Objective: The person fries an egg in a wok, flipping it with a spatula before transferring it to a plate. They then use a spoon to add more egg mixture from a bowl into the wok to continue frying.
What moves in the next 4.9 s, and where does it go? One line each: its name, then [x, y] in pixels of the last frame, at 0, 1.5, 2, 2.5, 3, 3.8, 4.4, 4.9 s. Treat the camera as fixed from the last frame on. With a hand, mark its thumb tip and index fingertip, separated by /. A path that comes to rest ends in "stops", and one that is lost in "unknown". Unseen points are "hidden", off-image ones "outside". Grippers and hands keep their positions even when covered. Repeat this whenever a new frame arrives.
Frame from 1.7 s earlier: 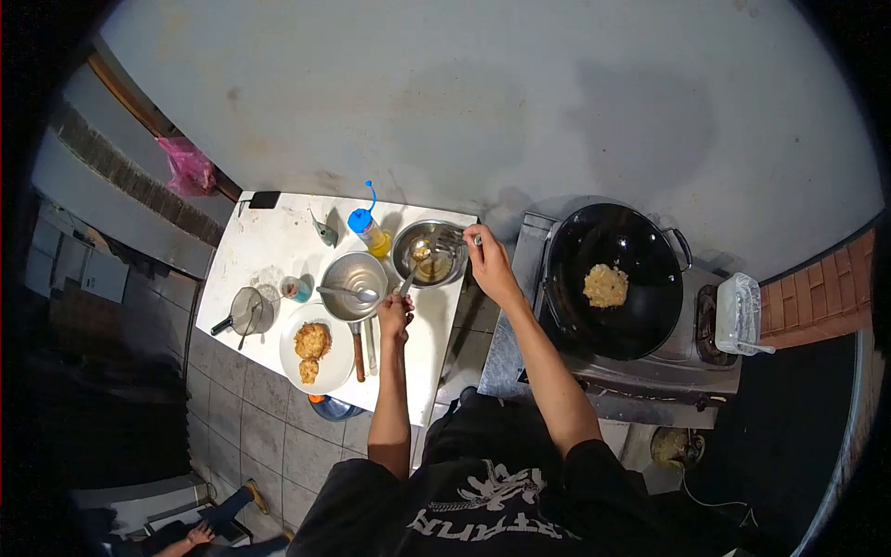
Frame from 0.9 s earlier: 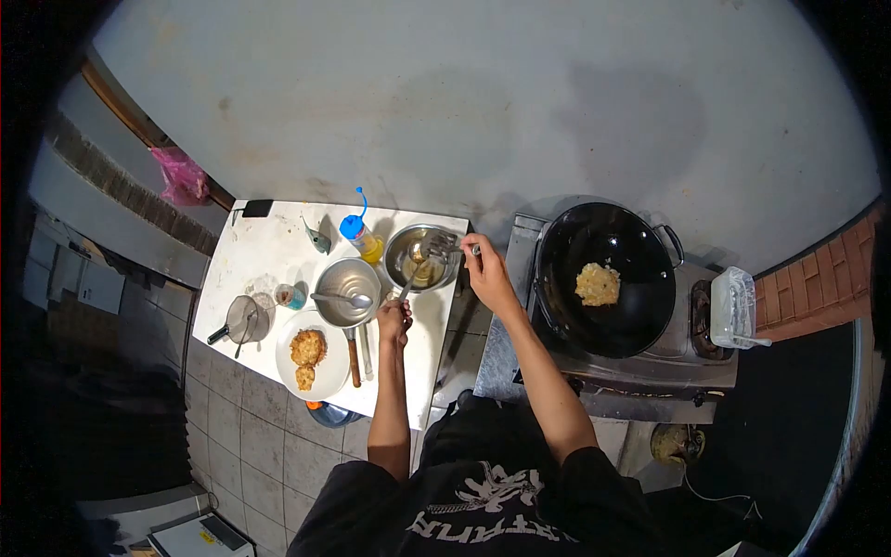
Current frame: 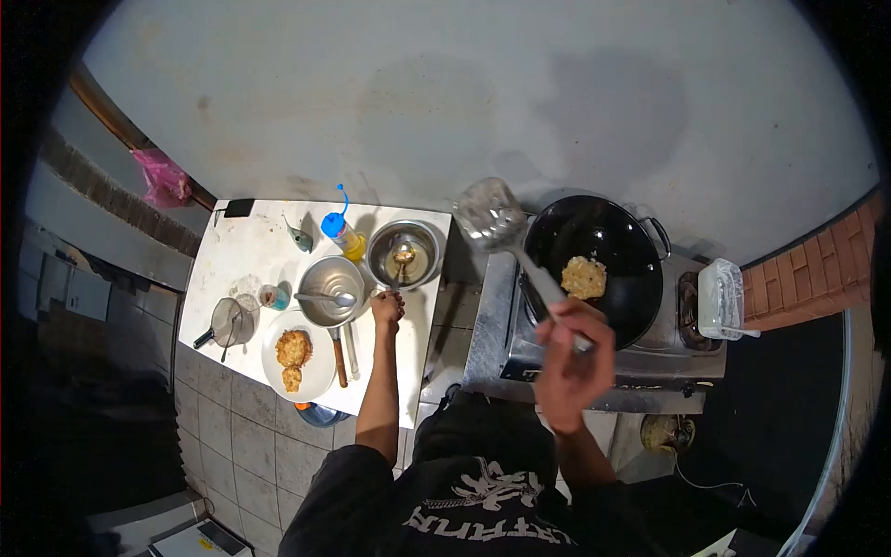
slotted metal spatula: [521, 253] [640, 299] [630, 293] [647, 294] [669, 316] [645, 302] [626, 302] [621, 299]
left hand: [389, 287]/[397, 292] [539, 302]/[520, 297] [538, 325]/[524, 318] [541, 332]/[523, 323] [532, 311]/[516, 307] [530, 311]/[515, 306] [528, 304]/[511, 298] [527, 303]/[514, 299]
right hand: [554, 327]/[564, 316] [654, 309]/[651, 304] [648, 293]/[643, 289] [665, 296]/[663, 298] [689, 320]/[686, 322] [664, 298]/[658, 301] [643, 292]/[645, 307] [641, 291]/[644, 307]

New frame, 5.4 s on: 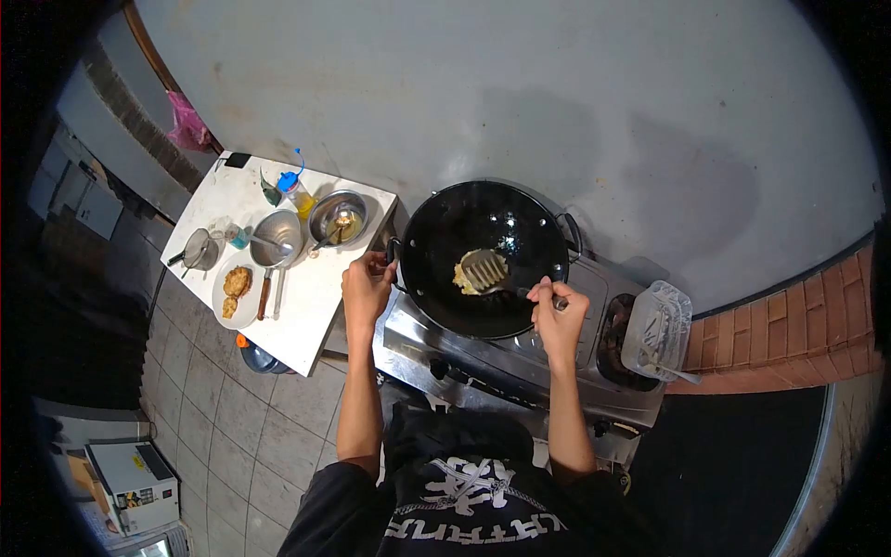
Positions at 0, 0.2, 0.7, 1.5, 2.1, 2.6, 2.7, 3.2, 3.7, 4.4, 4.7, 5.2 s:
right hand: [543, 277]/[532, 299] [553, 273]/[541, 288] [523, 275]/[516, 290] [519, 276]/[522, 295] [530, 274]/[529, 287] [531, 275]/[525, 283] [529, 274]/[523, 283] [526, 279]/[524, 285] [533, 280]/[528, 287] [514, 268]/[514, 277] [518, 264]/[517, 274] [513, 276]/[522, 296]

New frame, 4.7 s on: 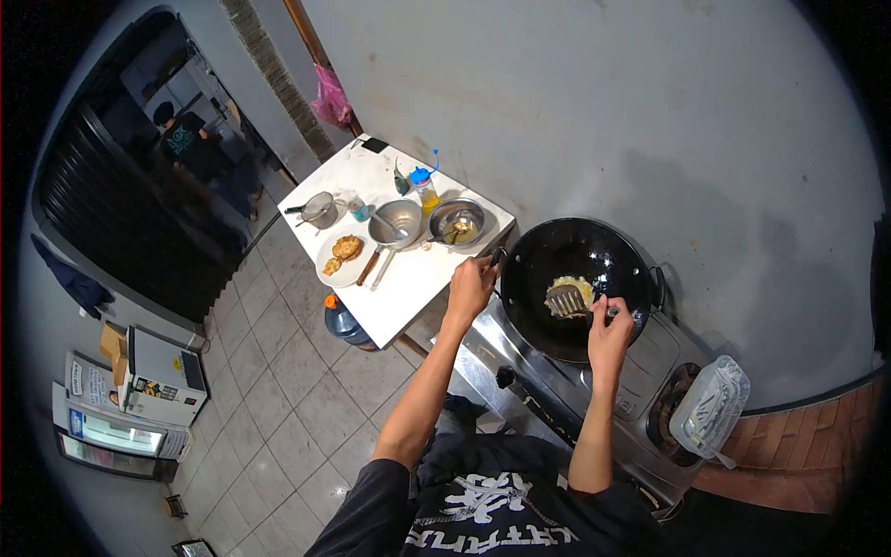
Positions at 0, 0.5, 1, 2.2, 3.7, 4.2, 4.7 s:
slotted metal spatula: [579, 305] [580, 314] [583, 307] [585, 307] [574, 323] [572, 304] [572, 305]
right hand: [602, 296]/[600, 306] [596, 307]/[599, 328] [605, 302]/[599, 319] [609, 309]/[594, 322] [595, 333]/[586, 337] [585, 315]/[581, 319] [579, 318]/[580, 323]

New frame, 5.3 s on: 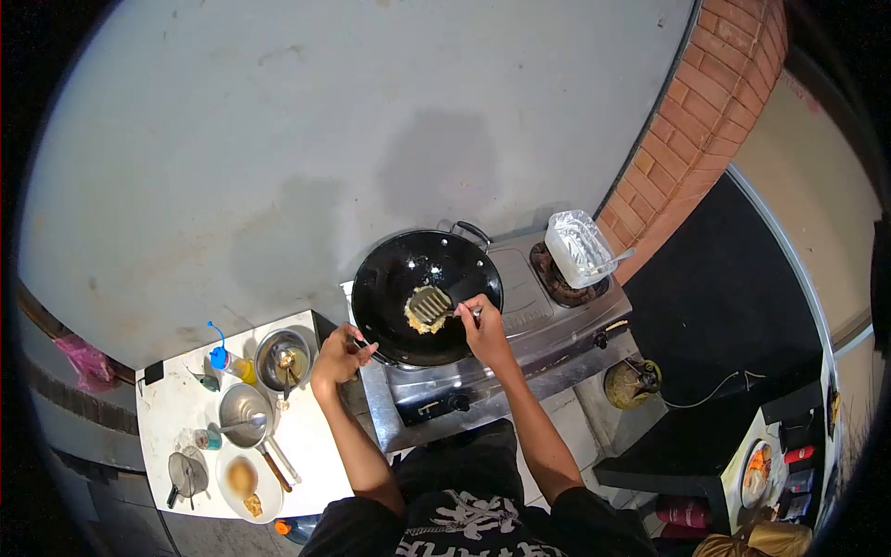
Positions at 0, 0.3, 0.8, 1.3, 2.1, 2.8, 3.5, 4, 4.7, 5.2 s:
left hand: [375, 347]/[356, 341] [373, 350]/[354, 341] [373, 352]/[357, 346] [370, 353]/[365, 346] [369, 352]/[364, 348] [371, 351]/[367, 345] [379, 354]/[374, 347] [382, 358]/[375, 348] [381, 359]/[371, 356] [369, 354]/[361, 360]
right hand: [460, 307]/[464, 310] [459, 307]/[463, 310] [459, 307]/[464, 308] [478, 297]/[475, 301] [460, 304]/[462, 307] [460, 312]/[459, 314] [469, 321]/[469, 320] [471, 309]/[472, 314] [469, 311]/[470, 312] [483, 303]/[481, 304]

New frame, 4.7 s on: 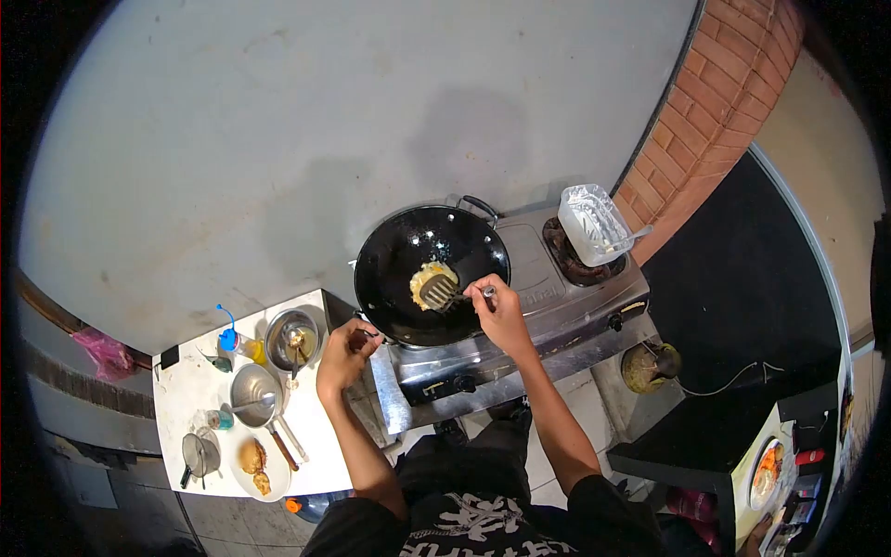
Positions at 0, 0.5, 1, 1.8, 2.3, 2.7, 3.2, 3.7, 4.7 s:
right hand: [472, 290]/[473, 291] [485, 281]/[483, 282] [471, 275]/[474, 280] [478, 283]/[481, 284] [490, 280]/[488, 281] [480, 285]/[479, 283] [481, 288]/[482, 287] [492, 284]/[491, 284] [469, 281]/[469, 280]

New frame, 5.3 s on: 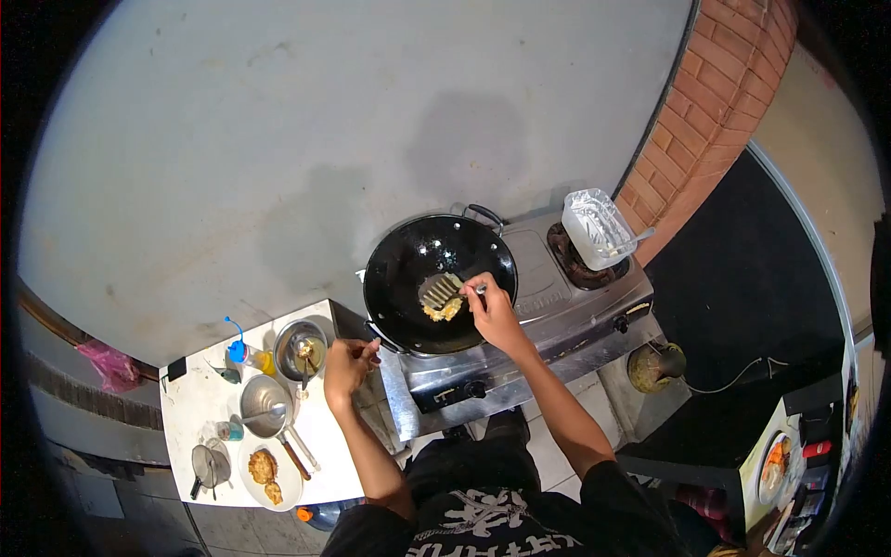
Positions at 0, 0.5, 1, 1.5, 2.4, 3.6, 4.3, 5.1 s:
slotted metal spatula: [454, 290] [467, 293] [461, 300] [463, 299] [481, 293] [489, 276] [473, 289] [473, 289]
right hand: [466, 291]/[470, 286] [492, 289]/[492, 289] [482, 305]/[483, 301] [479, 302]/[483, 298] [498, 292]/[500, 288] [501, 263]/[503, 263] [467, 254]/[476, 252] [476, 274]/[483, 269]

